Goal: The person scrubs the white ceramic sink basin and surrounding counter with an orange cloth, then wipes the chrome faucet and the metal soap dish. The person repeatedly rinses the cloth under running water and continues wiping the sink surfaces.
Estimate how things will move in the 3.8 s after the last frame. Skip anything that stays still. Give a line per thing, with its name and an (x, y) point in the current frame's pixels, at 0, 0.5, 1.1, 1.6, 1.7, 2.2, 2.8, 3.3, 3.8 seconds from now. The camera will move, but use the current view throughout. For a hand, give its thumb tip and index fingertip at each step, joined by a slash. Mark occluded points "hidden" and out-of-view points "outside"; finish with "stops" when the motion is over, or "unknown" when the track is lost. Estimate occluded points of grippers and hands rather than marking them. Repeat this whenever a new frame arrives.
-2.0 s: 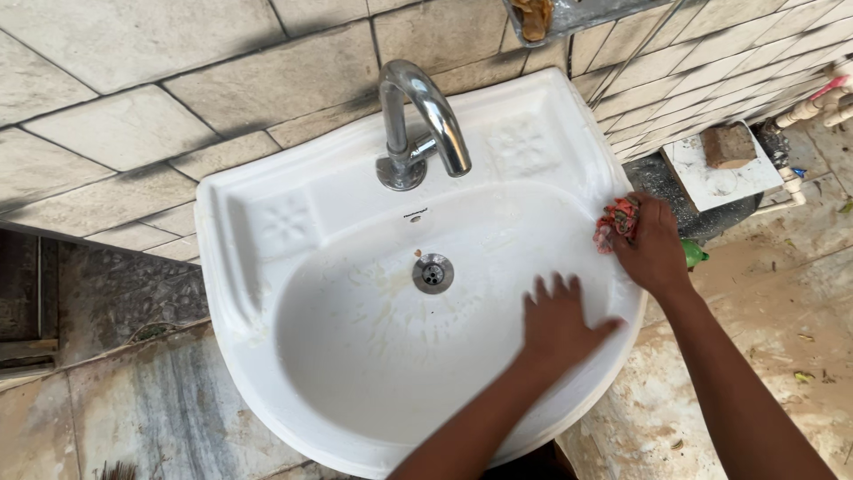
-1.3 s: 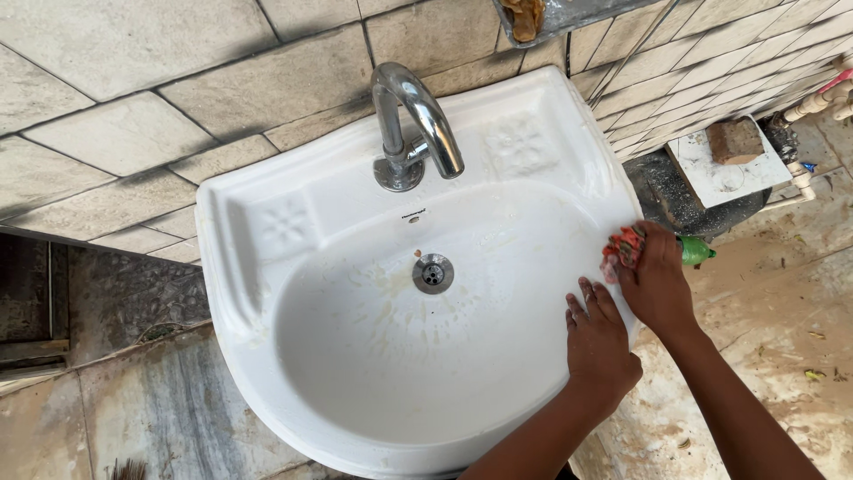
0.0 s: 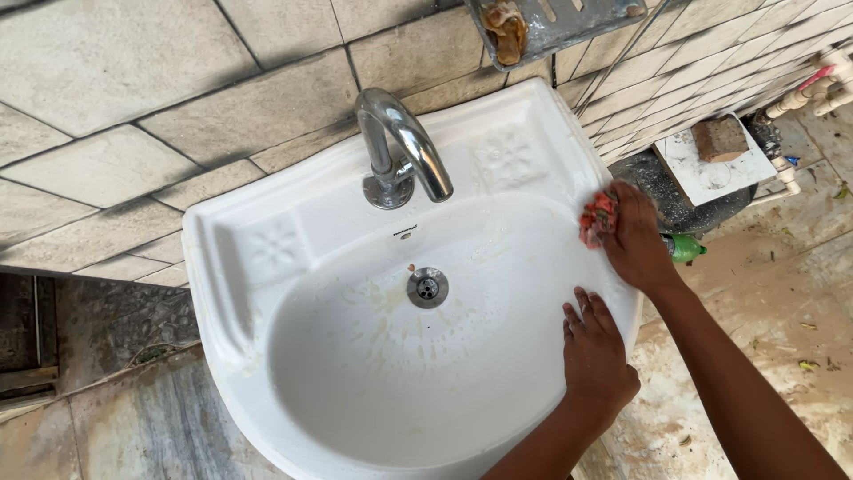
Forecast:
orange patterned cloth: (598, 219) (602, 216) (624, 248) (625, 276) (612, 228) (628, 279) (627, 280) (637, 331) (617, 231)
right hand: (607, 231)/(619, 183) (606, 230)/(622, 185) (625, 256)/(639, 222) (623, 286)/(641, 247) (617, 242)/(628, 203) (624, 287)/(643, 252) (625, 286)/(644, 248) (632, 347)/(652, 304) (613, 244)/(629, 205)

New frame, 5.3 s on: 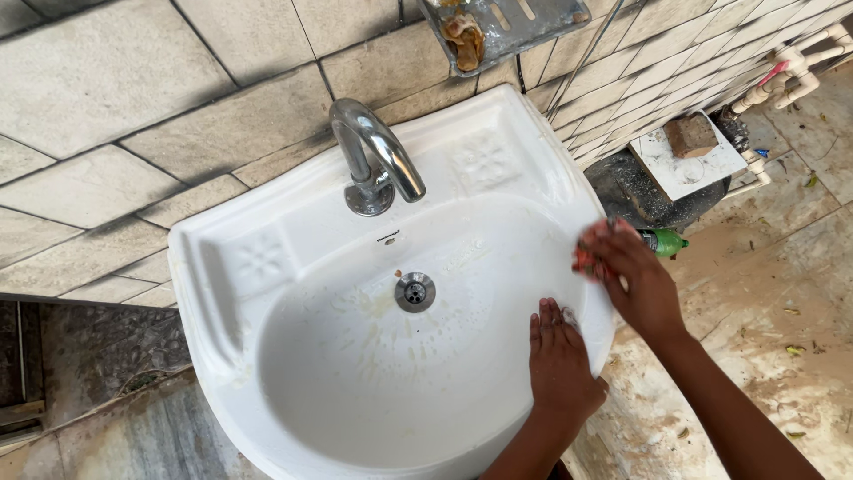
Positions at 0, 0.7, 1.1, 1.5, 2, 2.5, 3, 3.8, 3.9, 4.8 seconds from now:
orange patterned cloth: (596, 253) (614, 268) (607, 327) (605, 260) (572, 230) (586, 217) (606, 293) (610, 271) (609, 257) (601, 231)
left hand: (595, 379)/(557, 315) (601, 385)/(561, 317) (597, 389)/(561, 325) (596, 392)/(560, 321) stops
right hand: (603, 274)/(587, 245) (627, 286)/(613, 252) (627, 363)/(602, 326) (613, 283)/(596, 250) (581, 245)/(566, 222) (599, 226)/(590, 196) (620, 308)/(610, 277) (625, 293)/(610, 256) (624, 275)/(605, 240) (591, 238)/(591, 222)

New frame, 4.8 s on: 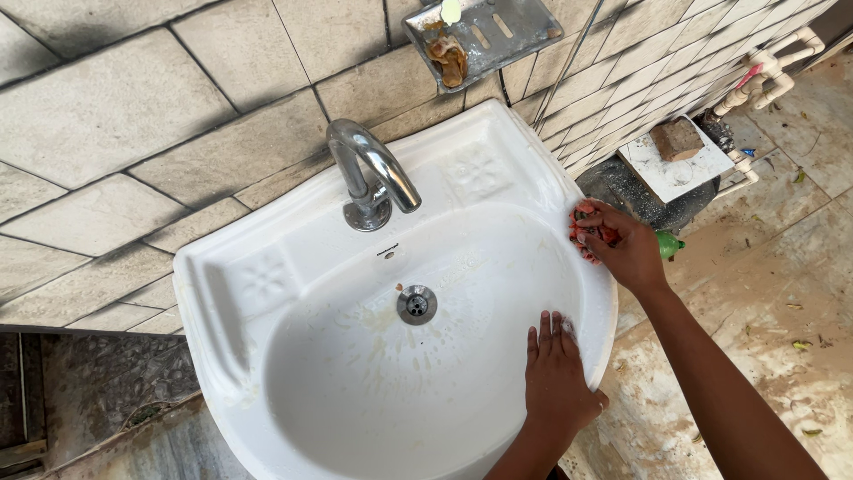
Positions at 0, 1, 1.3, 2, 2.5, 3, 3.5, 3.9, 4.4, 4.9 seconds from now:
orange patterned cloth: (592, 232) (598, 263) (582, 235) (584, 235) (594, 258) (601, 301) (598, 276) (595, 245) (608, 274) (601, 255)
left hand: (595, 395)/(555, 323) (593, 396)/(557, 325) (592, 396)/(557, 323) (594, 398)/(557, 324) (597, 401)/(558, 326) (602, 400)/(563, 322) (603, 398)/(563, 324) (604, 398)/(566, 321) (611, 391)/(568, 321) (610, 375)/(564, 329)
right hand: (582, 239)/(582, 224) (600, 275)/(584, 235) (591, 245)/(581, 211) (591, 249)/(574, 226) (599, 273)/(585, 248) (600, 329)/(594, 294) (602, 303)/(586, 273) (602, 270)/(589, 240) (613, 306)/(596, 275) (607, 279)/(591, 252)

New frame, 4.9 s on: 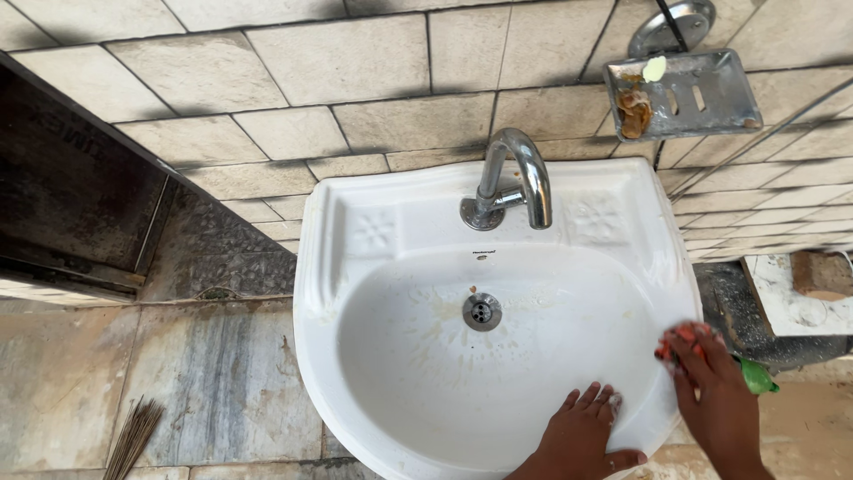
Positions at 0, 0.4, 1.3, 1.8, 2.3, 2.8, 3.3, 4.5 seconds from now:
orange patterned cloth: (682, 344) (690, 337) (657, 388) (655, 392) (646, 406) (649, 392) (646, 410) (672, 426)
left hand: (641, 460)/(609, 397) (611, 453)/(594, 422) (604, 450)/(593, 404) (586, 457)/(589, 415) (574, 460)/(579, 419) (551, 470)/(556, 424) (548, 476)/(552, 431) (570, 473)/(576, 420)
right hand: (677, 370)/(673, 337) (683, 354)/(693, 315) (645, 404)/(649, 373) (643, 411)/(643, 379) (634, 415)/(632, 397) (640, 404)/(638, 381) (638, 422)/(632, 394) (660, 437)/(666, 412)

